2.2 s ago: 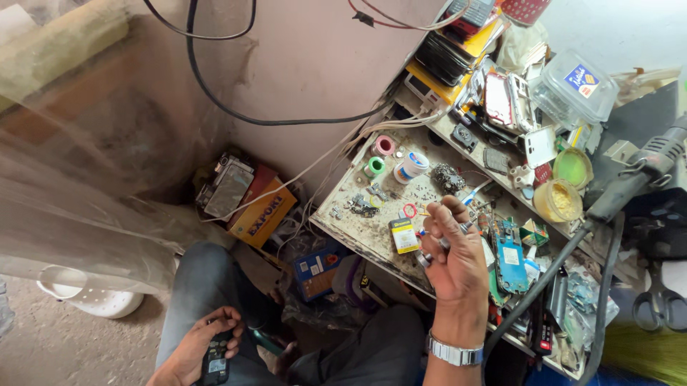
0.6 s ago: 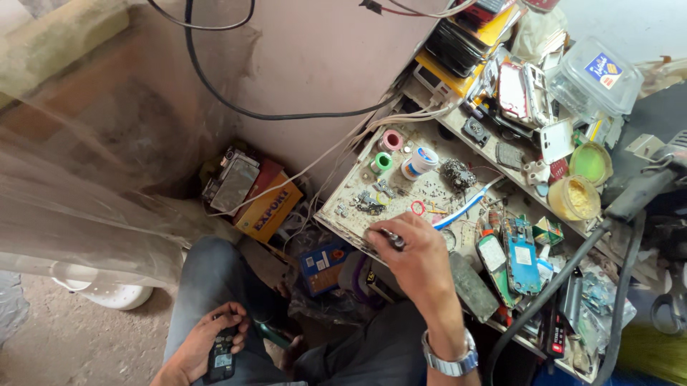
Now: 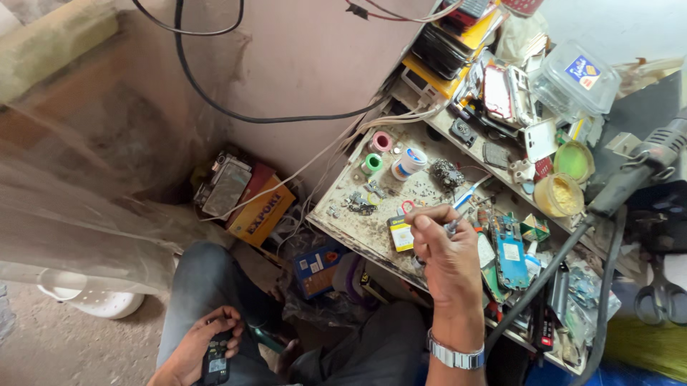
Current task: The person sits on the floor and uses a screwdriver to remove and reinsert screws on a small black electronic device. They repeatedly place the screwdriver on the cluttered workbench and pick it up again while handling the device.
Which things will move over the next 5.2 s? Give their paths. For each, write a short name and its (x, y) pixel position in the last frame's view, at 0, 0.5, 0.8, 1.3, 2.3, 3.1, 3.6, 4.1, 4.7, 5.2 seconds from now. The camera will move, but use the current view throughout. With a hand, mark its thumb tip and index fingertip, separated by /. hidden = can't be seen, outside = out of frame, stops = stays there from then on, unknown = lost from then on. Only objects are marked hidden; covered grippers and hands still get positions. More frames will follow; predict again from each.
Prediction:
small precision screwdriver: (445, 231) (448, 239) (448, 239) (454, 237) (538, 173) (487, 228) (463, 168) (472, 177) (472, 174) (471, 180)
right hand: (421, 218)/(418, 220) (437, 220)/(437, 199) (434, 222)/(439, 197) (437, 220)/(452, 194) (511, 156)/(516, 148) (467, 217)/(474, 210) (447, 179)/(460, 156) (449, 183)/(463, 161) (447, 180)/(456, 163) (437, 187)/(458, 163)

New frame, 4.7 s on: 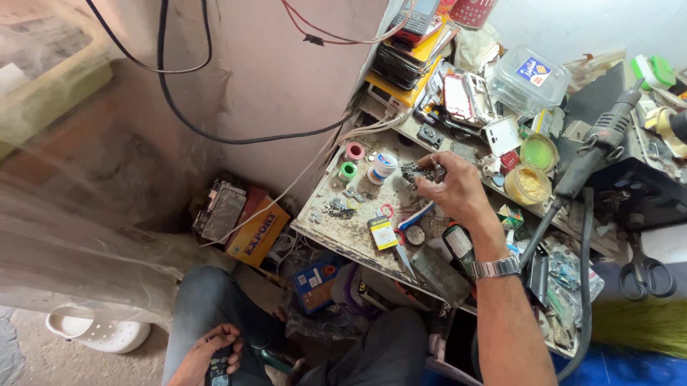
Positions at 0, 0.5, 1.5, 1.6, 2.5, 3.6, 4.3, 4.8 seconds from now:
small black mobile phone: (220, 367) (218, 368) (298, 358) (313, 356) (296, 342) (289, 333) (279, 332) (260, 327)
small precision screwdriver: (438, 173) (436, 177) (336, 363) (350, 359) hidden hidden hidden (480, 219)
dark clump of tiny screws: (416, 173) (401, 175) stops
left hand: (231, 336)/(235, 334) (230, 336)/(234, 334) (296, 310)/(316, 316) (311, 304)/(332, 309) (292, 319)/(306, 316) (275, 316)/(305, 310) (261, 309)/(298, 311) (267, 317)/(275, 329)
right hand: (416, 181)/(423, 165) (406, 187)/(423, 164) (311, 367)/(308, 358) (324, 359)/(320, 350) (439, 267)/(453, 249) (427, 215)/(425, 200) (429, 206)/(438, 188) (479, 225)/(481, 203)

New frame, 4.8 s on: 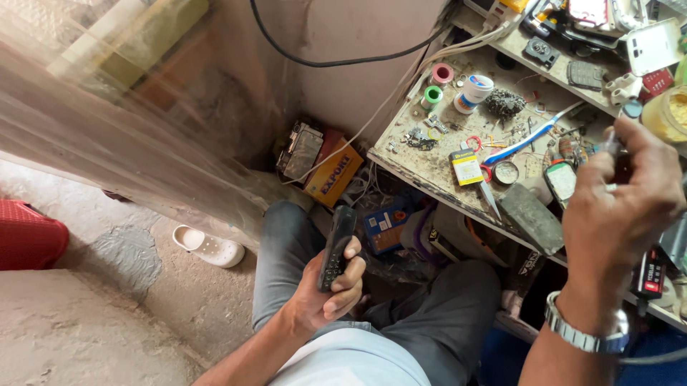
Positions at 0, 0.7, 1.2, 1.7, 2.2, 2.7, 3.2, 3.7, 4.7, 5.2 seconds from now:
small black mobile phone: (337, 249) (370, 254) (355, 250) (352, 241) (328, 245) (327, 247) stops
small precision screwdriver: (615, 150) (399, 274) (453, 242) (529, 139) (540, 111) (543, 113) (542, 107) (531, 108) (535, 103) (512, 95)
left hand: (344, 241)/(350, 253) (374, 274)/(366, 257) (364, 262)/(373, 256) (359, 253)/(368, 247) (336, 253)/(342, 249) (333, 253)/(339, 249) (332, 258)/(337, 254) stops
right hand: (612, 158)/(620, 129) (382, 263)/(380, 251) (435, 236)/(423, 236) (509, 134)/(513, 131) (519, 114)/(522, 96) (523, 118)/(524, 99) (519, 109)/(520, 98) (513, 107)/(515, 97) (516, 100)/(529, 98) (499, 100)/(501, 89)

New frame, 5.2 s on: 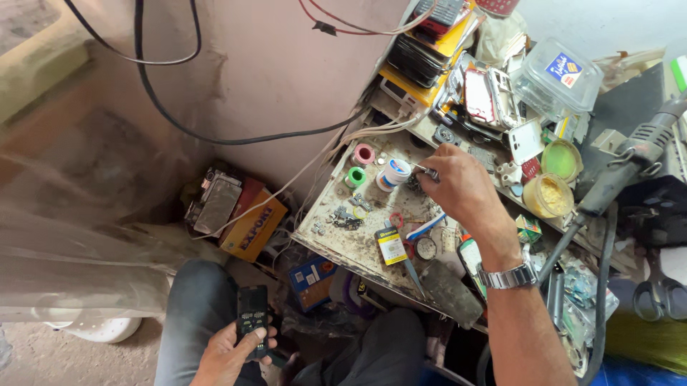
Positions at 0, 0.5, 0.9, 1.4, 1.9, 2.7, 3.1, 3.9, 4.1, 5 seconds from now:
small black mobile phone: (253, 322) (249, 322) hidden hidden hidden (204, 331) (209, 331) (222, 338) (220, 343) (246, 380)
small precision screwdriver: (430, 174) (427, 168) hidden hidden hidden (404, 162) (416, 178) (448, 182) (466, 210) outside
left hand: (260, 330)/(266, 324) (257, 332)/(262, 324) (290, 337)/(296, 328) unknown
right hand: (419, 177)/(420, 166) (426, 179)/(428, 167) (503, 224)/(510, 214) unknown

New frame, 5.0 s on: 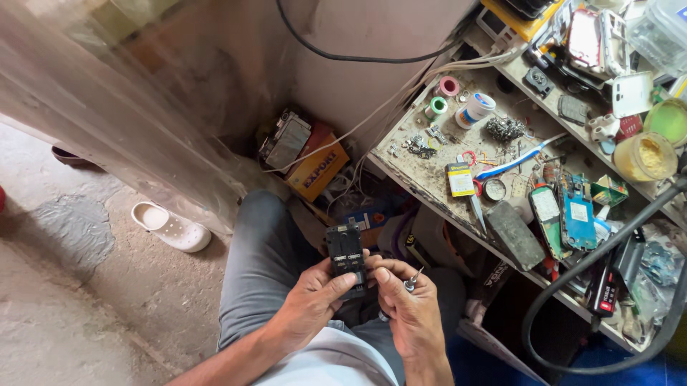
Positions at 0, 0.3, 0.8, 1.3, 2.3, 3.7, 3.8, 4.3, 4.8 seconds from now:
small black mobile phone: (347, 261) (343, 261) (339, 265) (332, 269) (317, 262) (314, 268) (314, 268) (322, 299) (327, 299)
small precision screwdriver: (411, 283) (407, 286) (393, 293) (379, 298) (361, 298) (356, 297) (355, 296) (370, 308) (367, 305)
left hand: (353, 276)/(366, 255) (347, 276)/(362, 256) (350, 287)/(361, 260) (341, 288)/(356, 261) (332, 275)/(340, 246) (333, 278)/(342, 257) (333, 278)/(342, 256) (340, 293)/(350, 268) (344, 294)/(355, 268)
right hand: (380, 272)/(373, 265) (377, 277)/(372, 267) (364, 279)/(361, 269) (355, 286)/(355, 270) (350, 300)/(360, 279) (348, 295)/(358, 278) (347, 297)/(358, 279) (350, 312)/(375, 285) (358, 305)/(362, 295)

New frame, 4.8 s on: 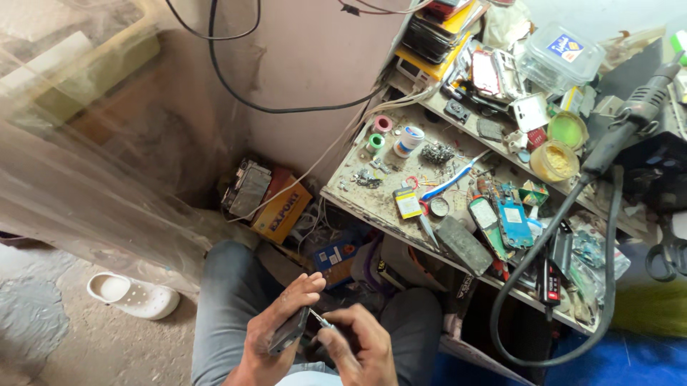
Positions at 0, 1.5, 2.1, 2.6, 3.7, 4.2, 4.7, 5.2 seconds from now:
small black mobile phone: (290, 330) (292, 336) (292, 335) (292, 332) (276, 296) (282, 294) (269, 306) (235, 316)
small precision screwdriver: (332, 330) (334, 334) (332, 329) (331, 328) (331, 325) (339, 320) (405, 229) (458, 156)
left hand: (307, 323)/(313, 295) (304, 329)/(318, 300) (306, 325)/(317, 299) (308, 325)/(316, 297) (297, 306)/(299, 278) (296, 302)/(304, 275) (281, 310)/(286, 291) (246, 312)/(248, 304)
right hand: (322, 331)/(327, 322) (340, 322)/(323, 321) (332, 329)/(327, 321) (328, 325)/(325, 319) (321, 330)/(324, 317) (334, 323)/(333, 315) (446, 214)/(437, 205) (442, 150)/(445, 144)

